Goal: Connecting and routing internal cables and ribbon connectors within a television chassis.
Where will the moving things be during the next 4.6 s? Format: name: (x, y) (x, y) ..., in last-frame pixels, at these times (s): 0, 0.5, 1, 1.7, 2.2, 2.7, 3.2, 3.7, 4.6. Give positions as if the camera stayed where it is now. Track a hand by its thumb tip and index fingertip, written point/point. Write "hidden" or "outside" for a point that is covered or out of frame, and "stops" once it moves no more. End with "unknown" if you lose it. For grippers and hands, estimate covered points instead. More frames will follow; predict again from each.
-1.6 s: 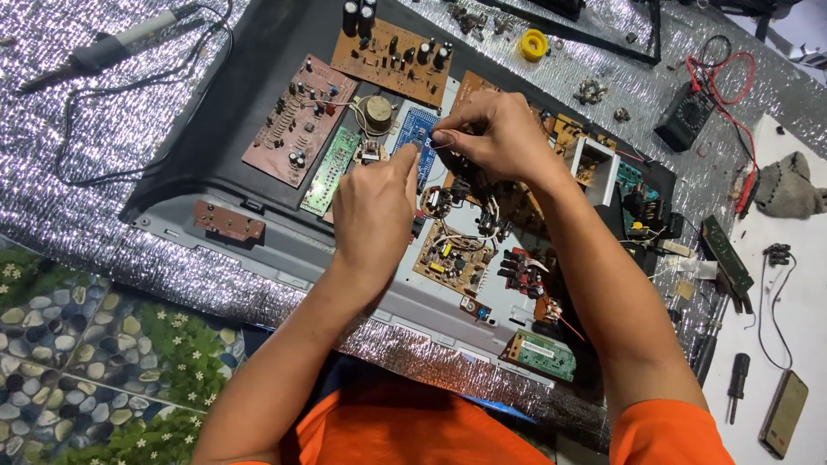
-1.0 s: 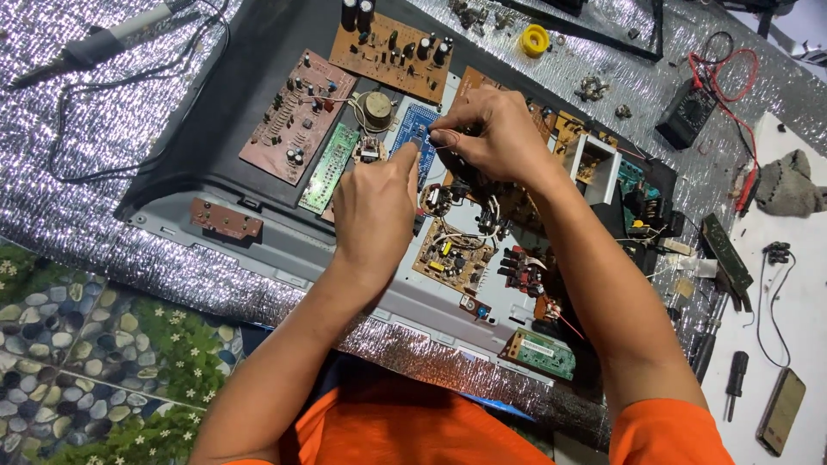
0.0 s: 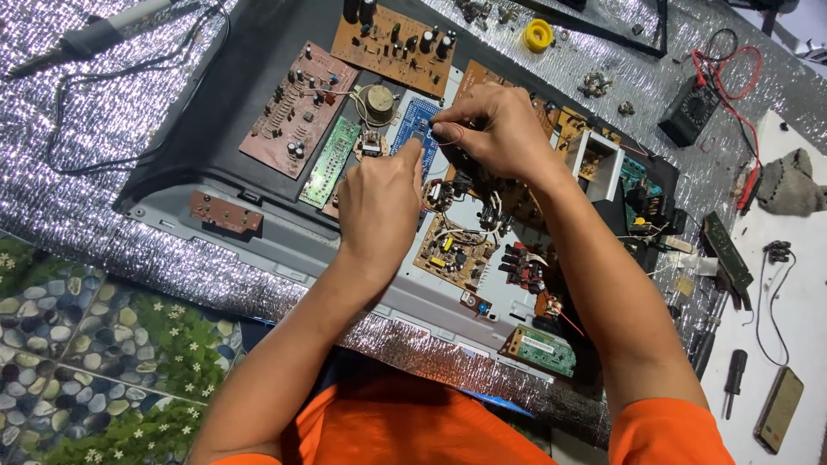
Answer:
thin red wire: (445, 143) (442, 144) (452, 136) (468, 123) (470, 123) (472, 124) (467, 121) (457, 108) (454, 103)
left hand: (412, 157)/(408, 155) (411, 160)/(409, 152) (411, 158)/(408, 153) (435, 136)/(436, 122) (440, 134)/(452, 110) (442, 136)/(452, 105) (440, 132)/(453, 102) (426, 155)/(421, 118) (404, 195)/(407, 133)
right hand: (437, 131)/(436, 122) (438, 134)/(434, 123) (450, 137)/(438, 120) (452, 143)/(450, 126) (450, 135)/(439, 123) (446, 135)/(439, 130) (449, 143)/(437, 132) (445, 123)/(443, 118) (439, 122)/(442, 121)

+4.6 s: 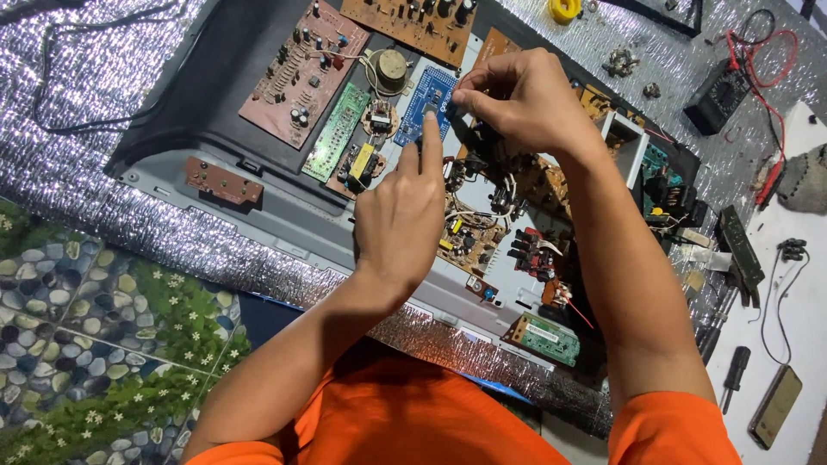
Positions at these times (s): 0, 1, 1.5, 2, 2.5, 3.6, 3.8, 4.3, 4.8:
left hand: (414, 176)/(422, 109) (426, 174)/(417, 133) (423, 172)/(412, 115) (421, 174)/(411, 117) (419, 171)/(405, 122) (415, 173)/(399, 130) (417, 171)/(405, 127) stops
right hand: (458, 98)/(460, 98) (453, 98)/(456, 94) (452, 92)/(454, 90) (455, 94)/(458, 88) (456, 91)/(460, 83) (452, 102)/(453, 96) (454, 103)/(456, 97) (455, 110)/(453, 99) (472, 111)/(462, 87)

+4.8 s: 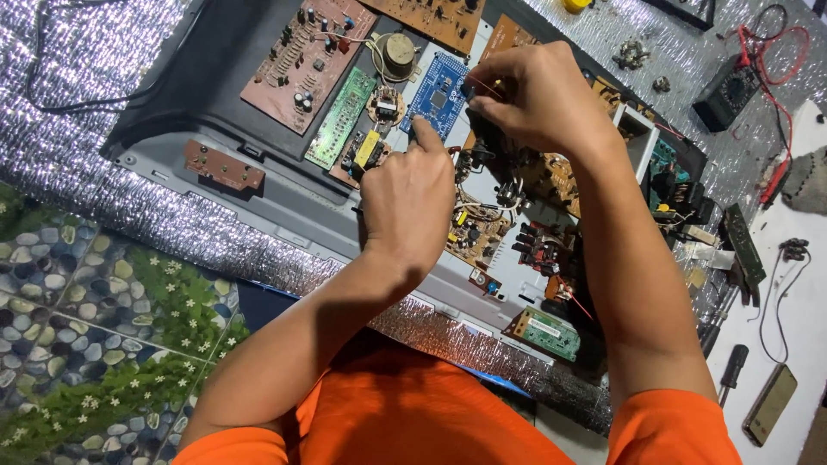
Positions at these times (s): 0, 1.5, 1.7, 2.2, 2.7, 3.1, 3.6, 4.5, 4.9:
right hand: (482, 102)/(472, 78) (458, 83)/(451, 72) (467, 75)/(465, 66) (473, 84)/(475, 76) (473, 91)/(474, 78) (474, 90)/(474, 78) (479, 98)/(476, 87) stops

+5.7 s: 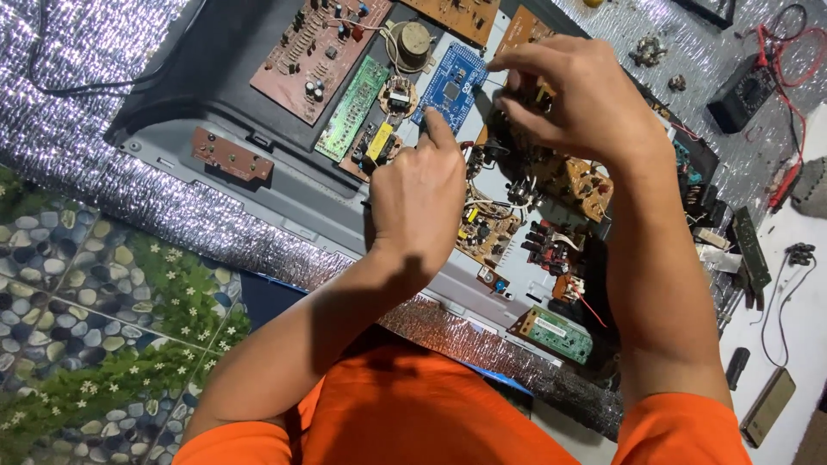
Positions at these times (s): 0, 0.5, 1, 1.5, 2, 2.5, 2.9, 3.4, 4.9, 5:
left hand: (436, 154)/(420, 104) (455, 154)/(447, 103) (434, 164)/(431, 129) (453, 169)/(443, 135) (489, 81)/(499, 20) (479, 89)/(480, 83) (476, 100)/(480, 98) (469, 104)/(474, 108) (436, 134)/(441, 124) (436, 136)/(437, 130)
right hand: (515, 101)/(496, 63) (506, 82)/(496, 61) (531, 68)/(501, 50) (513, 71)/(503, 57) (515, 71)/(509, 44) (513, 117)/(513, 92) (514, 114)/(513, 103) (516, 101)/(515, 95) (534, 36)/(528, 33) (533, 37)/(533, 37)

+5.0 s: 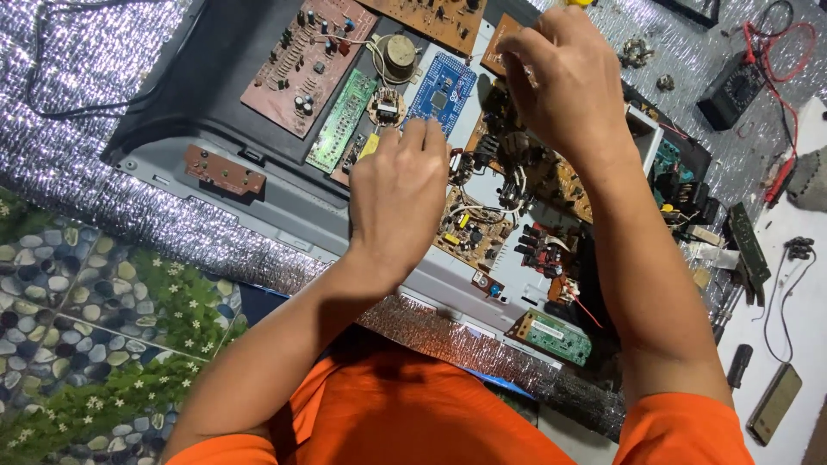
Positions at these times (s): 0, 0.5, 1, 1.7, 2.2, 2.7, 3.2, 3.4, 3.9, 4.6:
left hand: (421, 150)/(421, 144) (422, 157)/(417, 152) (423, 163)/(410, 169) (426, 163)/(409, 169) (427, 158)/(411, 166) (426, 161)/(411, 162) (427, 162)/(413, 156) (428, 163)/(415, 152) (429, 162)/(419, 144) (428, 166)/(424, 139)
right hand: (511, 50)/(510, 50) (508, 73)/(508, 67) (483, 77)/(466, 48) (492, 80)/(492, 71) (490, 96)/(491, 88) (489, 101)/(469, 74) (474, 78)/(479, 70) (471, 76)/(482, 70) (479, 90)/(487, 79) (482, 90)/(477, 80)

